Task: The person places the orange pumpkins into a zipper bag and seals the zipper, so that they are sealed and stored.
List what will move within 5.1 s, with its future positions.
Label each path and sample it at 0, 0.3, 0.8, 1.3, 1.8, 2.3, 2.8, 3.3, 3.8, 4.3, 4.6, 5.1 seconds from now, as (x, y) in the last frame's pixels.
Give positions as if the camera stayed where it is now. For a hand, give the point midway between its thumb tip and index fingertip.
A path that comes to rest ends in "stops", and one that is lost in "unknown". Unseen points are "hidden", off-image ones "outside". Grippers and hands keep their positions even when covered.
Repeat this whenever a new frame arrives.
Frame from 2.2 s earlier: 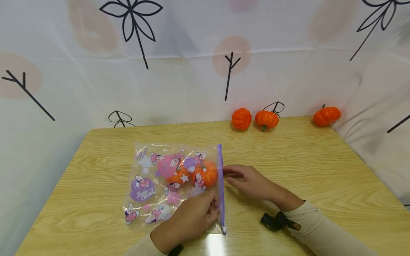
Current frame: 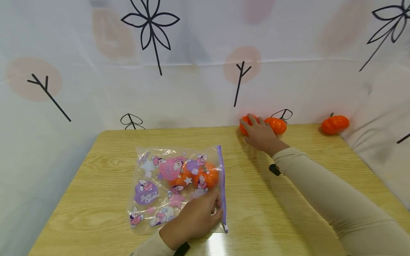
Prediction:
small orange pumpkin: (249, 125) (251, 126) (254, 128) (255, 133) (251, 143) (251, 153) (248, 160) (247, 162) (251, 159) (247, 166) (248, 168) (239, 168)
right hand: (249, 129) (251, 127) (254, 130) (254, 133) (253, 143) (254, 151) (249, 159) (249, 161) (248, 163) (244, 170) (241, 172) (237, 174)

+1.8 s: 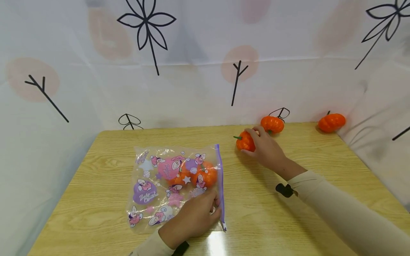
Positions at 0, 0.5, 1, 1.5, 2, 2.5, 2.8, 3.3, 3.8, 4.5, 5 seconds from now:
small orange pumpkin: (247, 142) (246, 151) (243, 158) (242, 160) (245, 158) (240, 165) (241, 167) (233, 168) (229, 165) (225, 164) (221, 165)
right hand: (250, 142) (251, 150) (247, 158) (246, 159) (246, 161) (241, 169) (238, 171) (234, 172) (232, 172) stops

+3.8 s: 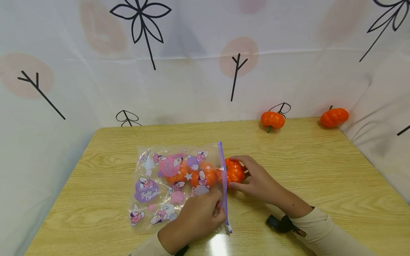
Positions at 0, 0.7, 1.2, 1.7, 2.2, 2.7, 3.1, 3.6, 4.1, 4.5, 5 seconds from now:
small orange pumpkin: (231, 173) (228, 173) (225, 174) (221, 174) (218, 172) (216, 172) (215, 173) (213, 173) (212, 172) (210, 172) (206, 169)
right hand: (235, 172) (234, 173) (233, 174) (231, 174) (229, 172) (228, 171) (228, 171) (228, 171) (229, 173) stops

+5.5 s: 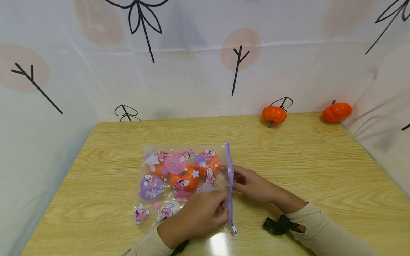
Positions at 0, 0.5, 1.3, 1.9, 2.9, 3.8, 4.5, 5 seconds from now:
small orange pumpkin: (274, 115) (274, 115) (274, 115) (274, 115) (273, 116) (282, 117) (289, 122) (285, 130)
right hand: (230, 176) (231, 177) (238, 172) (261, 143) (273, 119) (283, 117) (290, 120) (287, 128)

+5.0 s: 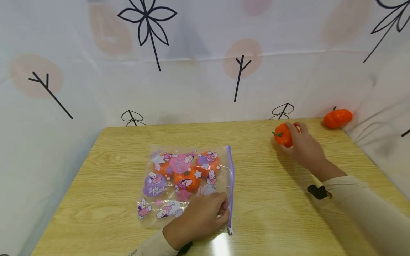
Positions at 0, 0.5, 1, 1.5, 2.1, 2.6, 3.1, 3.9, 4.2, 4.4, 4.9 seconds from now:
small orange pumpkin: (286, 135) (275, 144) (264, 151) (254, 157) (248, 163) (248, 170) (245, 177) (242, 184) (241, 185) (241, 185) (237, 186)
right hand: (290, 135) (281, 145) (272, 152) (261, 159) (255, 163) (254, 168) (251, 175) (247, 182) (246, 183) (245, 184) (241, 185)

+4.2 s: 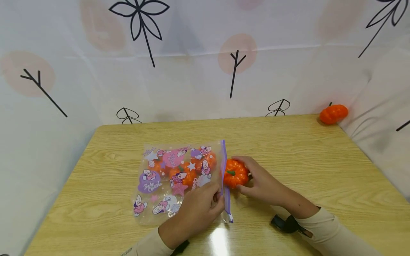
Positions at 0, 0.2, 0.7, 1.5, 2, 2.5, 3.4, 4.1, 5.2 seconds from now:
small orange pumpkin: (234, 174) (234, 174) (230, 175) (226, 174) (224, 174) (222, 174) (220, 171) (217, 168) (213, 170)
right hand: (240, 173) (239, 174) (236, 175) (231, 174) (230, 174) (229, 175) (230, 170) (232, 169) (229, 171)

